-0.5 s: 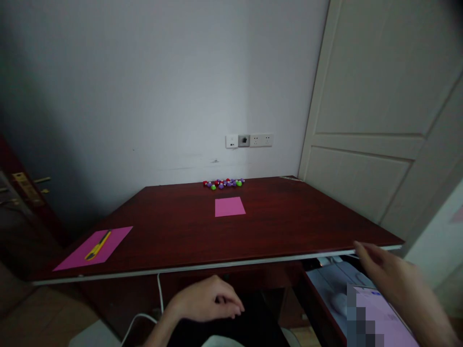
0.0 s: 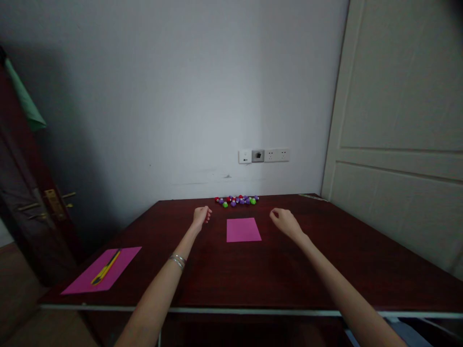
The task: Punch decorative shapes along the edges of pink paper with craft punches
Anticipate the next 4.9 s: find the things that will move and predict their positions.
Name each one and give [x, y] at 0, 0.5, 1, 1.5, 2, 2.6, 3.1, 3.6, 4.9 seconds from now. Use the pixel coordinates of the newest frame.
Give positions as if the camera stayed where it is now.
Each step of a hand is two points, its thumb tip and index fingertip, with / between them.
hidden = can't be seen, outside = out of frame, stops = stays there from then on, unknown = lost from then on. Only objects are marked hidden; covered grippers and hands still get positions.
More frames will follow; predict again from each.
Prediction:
green one-eyed craft punch: [225, 204] [225, 204] [225, 204] [225, 204] [225, 204] [225, 204] [226, 204] [226, 203] [239, 200]
left hand: [209, 209]/[212, 213] [212, 211]/[213, 212] [213, 211]/[215, 209] [214, 208]/[214, 206] [225, 204]/[223, 203] [226, 204]/[225, 205] [226, 204]/[225, 205] [227, 203]/[226, 205] [238, 201]/[241, 198]
right hand: [272, 214]/[271, 217] [260, 214]/[258, 213] [259, 213]/[257, 210] [259, 213]/[257, 210] [259, 213]/[257, 210] [259, 213]/[256, 210] [259, 213]/[256, 210] [259, 213]/[256, 210] [243, 193]/[241, 201]

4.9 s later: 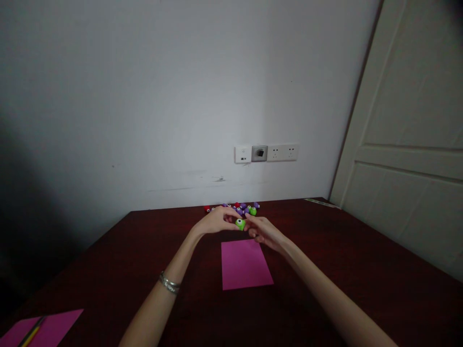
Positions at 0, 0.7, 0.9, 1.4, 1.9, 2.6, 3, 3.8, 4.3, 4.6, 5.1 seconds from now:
green one-eyed craft punch: [240, 224] [242, 231] [245, 234] [263, 233] [268, 238] [271, 248] [269, 250] [267, 253] stops
left hand: [239, 230]/[243, 222] [240, 233]/[246, 219] [241, 236]/[249, 221] [230, 238]/[232, 236] [242, 300]/[247, 266] [230, 298]/[236, 267] [230, 295]/[235, 269] [228, 248]/[224, 240] [231, 251]/[225, 242] [230, 253]/[224, 242] [231, 242]/[226, 233]
right hand: [247, 215]/[244, 227] [245, 225]/[240, 230] [247, 229]/[242, 233] [266, 230]/[261, 235] [270, 235]/[267, 238] [274, 245]/[270, 249] [272, 247]/[268, 253] [271, 251]/[265, 256] stops

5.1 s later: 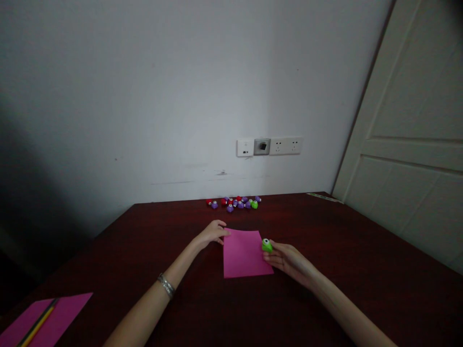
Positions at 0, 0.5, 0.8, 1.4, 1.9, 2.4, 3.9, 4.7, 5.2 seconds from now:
green one-eyed craft punch: [267, 246] [267, 245] [266, 239] [256, 244] [253, 245] [263, 237] [258, 241] stops
square pink paper sheet: [245, 252] [245, 256] [237, 238] [240, 221] [244, 222] [241, 221] [245, 223] [250, 226] [250, 226]
left hand: [231, 233]/[227, 225] [231, 248]/[230, 248] [225, 232]/[225, 232] [226, 217]/[227, 218] [229, 219]/[231, 221] [226, 219]/[229, 221] [230, 221]/[232, 223] [234, 223]/[236, 224] [235, 223]/[236, 225]
right hand: [270, 242]/[264, 247] [270, 241]/[264, 247] [271, 239]/[263, 239] [261, 246]/[254, 245] [258, 246]/[251, 247] [266, 240]/[261, 240] [263, 242]/[256, 243] [262, 243]/[256, 247] [260, 245]/[254, 246]

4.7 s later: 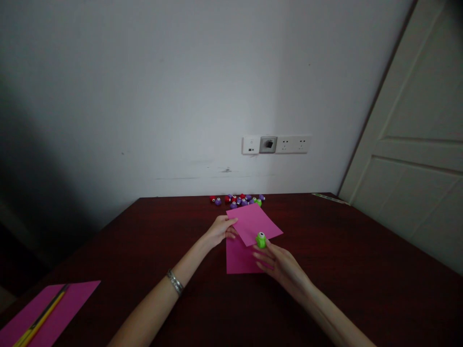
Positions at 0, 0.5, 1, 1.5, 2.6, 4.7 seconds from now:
green one-eyed craft punch: [261, 240] [260, 241] [253, 244] [248, 247] [244, 253] hidden
square pink paper sheet: [254, 224] [255, 224] [255, 225] [254, 227] [252, 237] [250, 245]
left hand: [238, 220]/[240, 222] [239, 220]/[240, 222] [239, 220]/[240, 223] [239, 221]/[240, 224] [239, 234]/[240, 236] [237, 247]/[238, 231]
right hand: [266, 242]/[259, 244] [264, 243]/[257, 244] [258, 243]/[251, 246] [253, 247]/[246, 248] [247, 251]/[240, 253] unknown

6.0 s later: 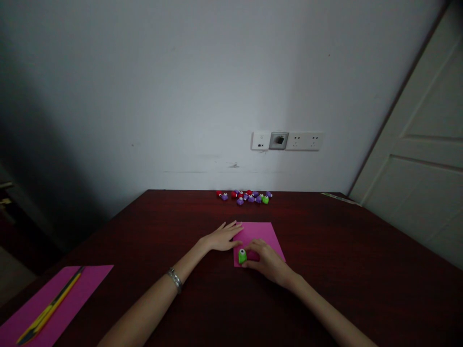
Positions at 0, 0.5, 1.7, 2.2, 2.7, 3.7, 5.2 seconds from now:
left hand: [241, 244]/[244, 228] [242, 238]/[245, 227] [242, 242]/[231, 250] [247, 252]/[236, 257] [235, 232]/[243, 226] [244, 234]/[237, 241] [246, 253]/[234, 256]
right hand: [244, 265]/[243, 255] [246, 265]/[245, 251] [239, 249]/[252, 260] stops

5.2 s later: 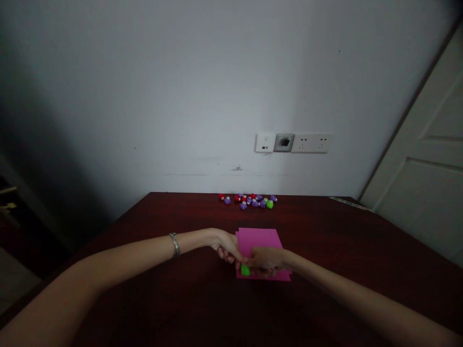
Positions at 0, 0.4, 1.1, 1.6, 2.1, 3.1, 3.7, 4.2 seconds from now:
green one-eyed craft punch: [245, 269] [245, 270] [245, 267] [245, 266] [245, 266] [245, 267] [252, 256] [248, 262]
square pink paper sheet: [263, 253] [263, 253] [263, 253] [264, 254] [264, 254] [265, 254] [262, 228] [258, 217]
left hand: [248, 265]/[236, 267] [238, 225]/[233, 229] [245, 245]/[238, 229] [246, 235]/[240, 231] [246, 231]/[242, 223] [248, 234]/[247, 221] [245, 226]/[243, 227] [240, 217]/[239, 217]
right hand: [242, 263]/[256, 274] [245, 261]/[256, 272] [239, 270]/[253, 271] [241, 269]/[252, 272] [242, 270]/[251, 272] [242, 271]/[251, 273] [249, 259]/[257, 261] [247, 267]/[254, 270]

